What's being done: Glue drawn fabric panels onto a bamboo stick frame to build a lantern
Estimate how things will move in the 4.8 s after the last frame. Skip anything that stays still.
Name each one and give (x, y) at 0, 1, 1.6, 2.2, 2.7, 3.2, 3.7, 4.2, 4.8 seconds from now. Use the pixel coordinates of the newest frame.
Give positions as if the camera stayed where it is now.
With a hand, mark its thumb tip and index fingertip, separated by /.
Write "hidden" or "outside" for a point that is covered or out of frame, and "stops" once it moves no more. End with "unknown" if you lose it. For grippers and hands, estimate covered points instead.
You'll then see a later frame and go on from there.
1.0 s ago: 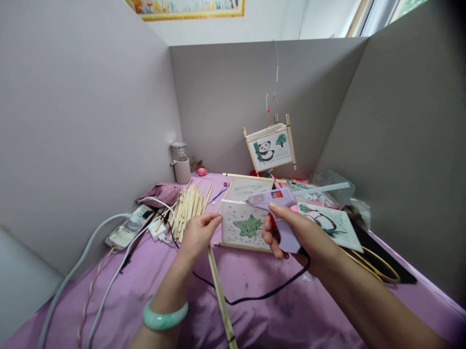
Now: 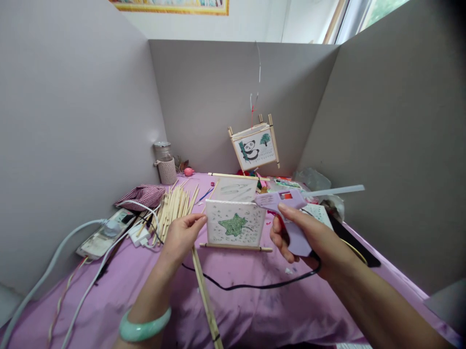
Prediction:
lavender hot glue gun: (290, 213) (308, 216) (297, 240) (286, 265) stops
bound pair of bamboo sticks: (206, 296) (206, 296) (206, 296) (206, 296) (225, 269) (243, 249) (237, 250) (237, 249) (241, 192)
right hand: (277, 204)/(277, 230) (295, 206)/(295, 234) (283, 244)/(293, 261) (237, 340)/(239, 304) (254, 296)/(247, 289) (290, 274)/(280, 263) (284, 261)/(276, 259) (281, 254)/(274, 250) (281, 199)/(275, 199)

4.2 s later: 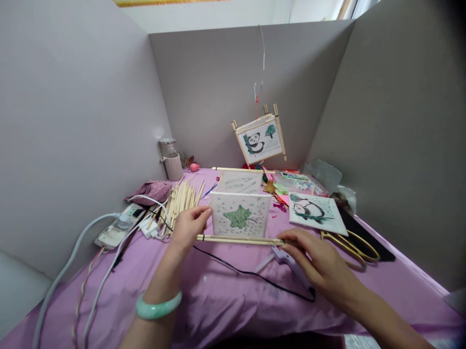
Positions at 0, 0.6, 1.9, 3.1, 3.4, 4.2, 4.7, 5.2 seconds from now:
bound pair of bamboo sticks: (242, 240) (245, 185) (238, 191) (239, 192) (237, 192) (242, 192) (243, 192) (248, 192)
right hand: (286, 246)/(278, 242) (286, 191)/(280, 191) (272, 192)/(269, 190) (280, 193)/(272, 191) (279, 193)/(272, 192) (278, 194)/(272, 193) (279, 193)/(271, 193) (273, 194)/(267, 186)

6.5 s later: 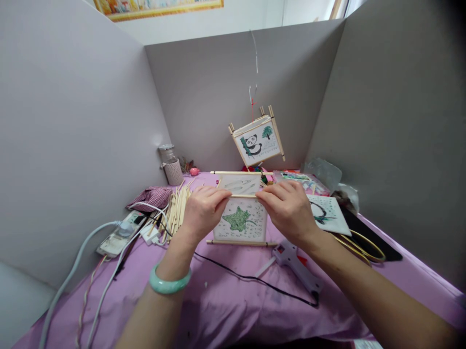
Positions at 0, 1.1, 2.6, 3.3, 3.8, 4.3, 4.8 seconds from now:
left hand: (228, 198)/(232, 196) (229, 203)/(233, 196) (246, 244)/(243, 229) (248, 276)/(255, 284) (249, 275)/(254, 288) (257, 296)/(258, 305) (261, 293)/(256, 301)
right hand: (261, 196)/(257, 196) (262, 197)/(258, 197) (270, 246)/(259, 230) (256, 294)/(245, 278) (255, 289)/(246, 276) (261, 292)/(253, 295) (260, 292)/(261, 299)

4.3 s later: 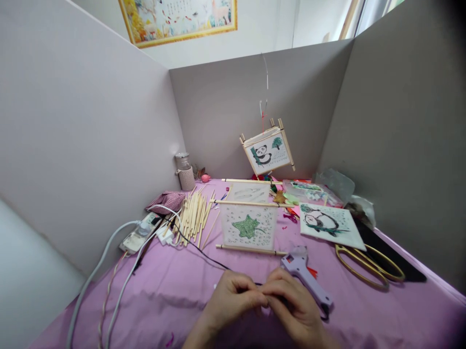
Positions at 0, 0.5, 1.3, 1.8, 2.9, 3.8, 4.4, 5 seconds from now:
left hand: (265, 300)/(266, 309) (269, 298)/(263, 305) (269, 300)/(263, 304) (260, 276)/(261, 289) (255, 275)/(251, 294) (253, 268)/(252, 292) (260, 279)/(258, 283) (264, 290)/(254, 294)
right hand: (268, 297)/(261, 298) (268, 296)/(268, 303) (269, 296)/(271, 303) (276, 298)/(276, 306) (264, 296)/(261, 302) (268, 295)/(265, 307) (266, 291)/(264, 296) (267, 292)/(262, 297)

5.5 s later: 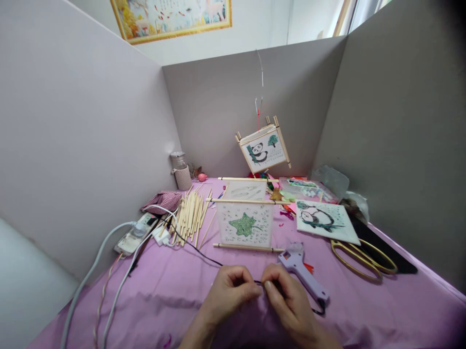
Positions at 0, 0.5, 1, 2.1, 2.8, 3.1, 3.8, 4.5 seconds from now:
bound pair of bamboo sticks: (248, 202) (246, 202) (245, 201) (240, 201) (240, 201) (240, 201) (240, 201) (245, 192)
single thin bamboo stick: (208, 229) (208, 229) (208, 229) (214, 214) (214, 206) (198, 218) hidden hidden
left hand: (259, 286)/(254, 294) (207, 204)/(211, 202) (214, 200)/(219, 199) (211, 218)/(212, 218) (209, 219)/(213, 222) (194, 222)/(196, 230) (213, 243)/(216, 245) (212, 237)/(215, 240)
right hand: (268, 282)/(265, 291) (245, 232)/(235, 215) (243, 219)/(234, 207) (247, 177)/(248, 179) (226, 189)/(233, 189) (227, 189)/(233, 186) (229, 187)/(234, 187) (246, 185)/(241, 185)

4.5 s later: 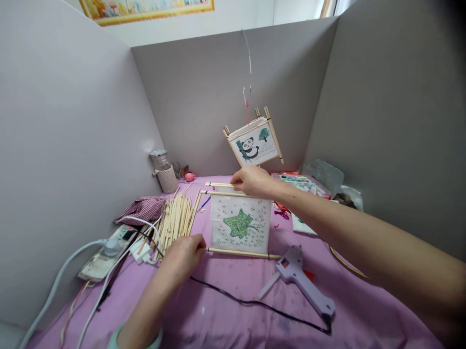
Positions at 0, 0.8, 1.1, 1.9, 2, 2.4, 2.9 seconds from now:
bound pair of bamboo sticks: (237, 195) (258, 210) (259, 208) (257, 211) (257, 211) (256, 214) (258, 210)
lantern frame with leaf drawing panel: (240, 220) (226, 203) (227, 203) (227, 201) (227, 201) (226, 203) (229, 201)
left hand: (201, 249)/(204, 252) (189, 183)/(189, 182) (191, 189)/(193, 181) (197, 194)/(194, 183) (198, 194)/(194, 183) (198, 203)/(191, 195) (203, 231)/(201, 239)

